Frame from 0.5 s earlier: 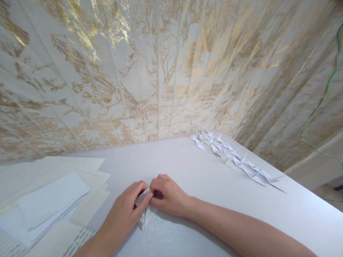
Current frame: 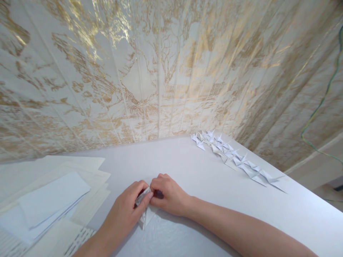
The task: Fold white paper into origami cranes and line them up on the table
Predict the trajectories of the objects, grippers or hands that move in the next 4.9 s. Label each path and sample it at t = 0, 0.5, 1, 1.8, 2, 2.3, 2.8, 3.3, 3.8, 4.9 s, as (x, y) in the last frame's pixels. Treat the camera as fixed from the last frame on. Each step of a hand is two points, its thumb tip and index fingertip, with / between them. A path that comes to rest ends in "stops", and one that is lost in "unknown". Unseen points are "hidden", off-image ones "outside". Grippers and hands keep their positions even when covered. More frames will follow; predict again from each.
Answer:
partly folded white origami paper: (145, 206) (145, 206) (145, 206) (145, 206) (145, 207) (145, 207) (147, 207) (146, 205) (145, 206) (145, 197)
left hand: (151, 194)/(148, 201) (151, 193)/(149, 200) (150, 193)/(148, 200) (152, 192)/(149, 200) (152, 192)/(149, 200) (151, 192)/(148, 199) (151, 190)/(149, 198) (149, 189)/(148, 195) (148, 188)/(147, 197) (151, 187)/(149, 182)
right hand: (151, 198)/(156, 200) (150, 199)/(156, 200) (151, 199)/(156, 200) (151, 198)/(156, 199) (151, 198)/(156, 199) (150, 198)/(156, 199) (149, 193)/(157, 199) (150, 187)/(155, 197) (149, 191)/(153, 198) (153, 187)/(155, 192)

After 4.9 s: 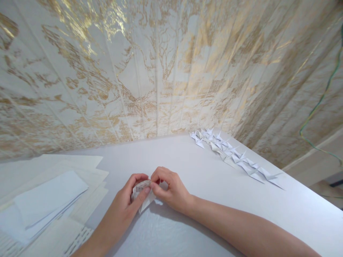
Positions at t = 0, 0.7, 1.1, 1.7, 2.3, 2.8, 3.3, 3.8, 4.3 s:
partly folded white origami paper: (144, 195) (142, 194) (141, 195) (142, 198) (145, 198) (144, 198) (143, 202) (141, 205) (139, 203)
left hand: (149, 185)/(147, 180) (148, 191)/(151, 185) (148, 194)/(151, 192) (152, 193)/(153, 196) (151, 188)/(150, 178) (150, 185)/(149, 175) (149, 192)/(150, 178) (148, 194)/(151, 180) (148, 195)/(153, 183)
right hand: (152, 185)/(154, 190) (149, 191)/(147, 192) (146, 194)/(145, 195) (144, 197)/(151, 198) (147, 188)/(153, 193) (148, 187)/(148, 190) (146, 194)/(144, 194) (147, 200)/(138, 198) (144, 198)/(144, 200)

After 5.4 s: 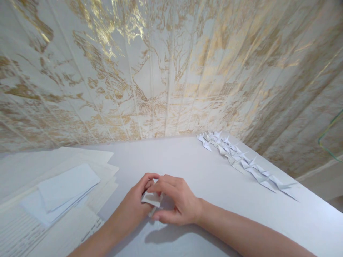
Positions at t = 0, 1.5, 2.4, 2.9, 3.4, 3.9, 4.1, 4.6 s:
partly folded white origami paper: (152, 200) (154, 187) (154, 189) (155, 190) (154, 192) stops
left hand: (155, 205)/(162, 180) (159, 189)/(155, 173) (158, 183)/(156, 177) (159, 183)/(157, 177) (161, 186)/(162, 180) (161, 186)/(162, 180) (161, 187)/(162, 181) (160, 188)/(163, 184)
right hand: (153, 216)/(148, 197) (162, 183)/(157, 193) (159, 182)/(155, 180) (158, 184)/(155, 180) (159, 183)/(156, 182) (159, 183)/(154, 183) (159, 183)/(155, 186) (157, 185)/(154, 188)

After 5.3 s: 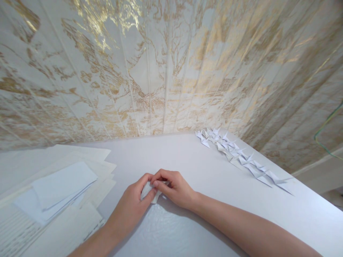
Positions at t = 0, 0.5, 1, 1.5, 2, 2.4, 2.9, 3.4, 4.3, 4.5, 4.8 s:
partly folded white origami paper: (151, 191) (151, 192) (151, 192) (151, 192) (151, 192) (152, 192) (152, 192) (152, 192) (153, 184) (152, 185) (151, 186)
left hand: (158, 186)/(158, 188) (158, 186)/(158, 189) (158, 186)/(158, 189) (157, 186)/(157, 189) (158, 185)/(158, 188) (158, 186)/(158, 187) (158, 185)/(158, 187) (158, 185)/(158, 187) (152, 177)/(151, 172) (155, 179)/(153, 173) (155, 181)/(153, 175)
right hand: (154, 183)/(152, 187) (154, 185)/(152, 188) (154, 185)/(152, 188) (155, 186)/(152, 187) (155, 185)/(151, 187) (154, 185)/(152, 188) (155, 185)/(152, 187) (155, 185)/(152, 187) (162, 170)/(160, 170) (161, 171)/(159, 171) (158, 173)/(157, 172)

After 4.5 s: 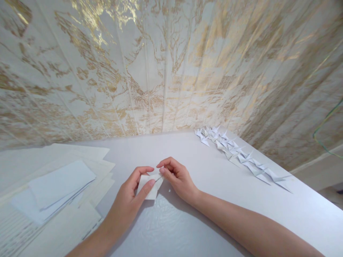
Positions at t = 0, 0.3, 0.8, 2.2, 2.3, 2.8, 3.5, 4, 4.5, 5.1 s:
partly folded white origami paper: (151, 184) (150, 185) (151, 183) (157, 182) (157, 181) (156, 177) stops
left hand: (154, 178)/(152, 172) (154, 179)/(152, 173) (153, 177)/(152, 175) (157, 203)/(162, 188) (157, 202)/(161, 188) (156, 196)/(160, 183) (156, 195)/(160, 185) stops
right hand: (160, 169)/(158, 170) (157, 172)/(156, 171) (167, 161)/(163, 161) (161, 180)/(152, 174) stops

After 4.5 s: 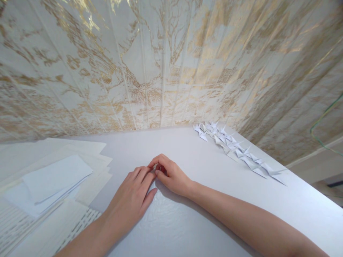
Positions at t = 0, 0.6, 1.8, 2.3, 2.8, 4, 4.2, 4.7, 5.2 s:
left hand: (154, 187)/(157, 179) (154, 188)/(157, 180) (154, 188)/(157, 180) (155, 187)/(158, 180) (154, 188)/(157, 180) (158, 188)/(157, 181) (151, 183)/(156, 181) (151, 181)/(153, 175) (146, 177)/(146, 183)

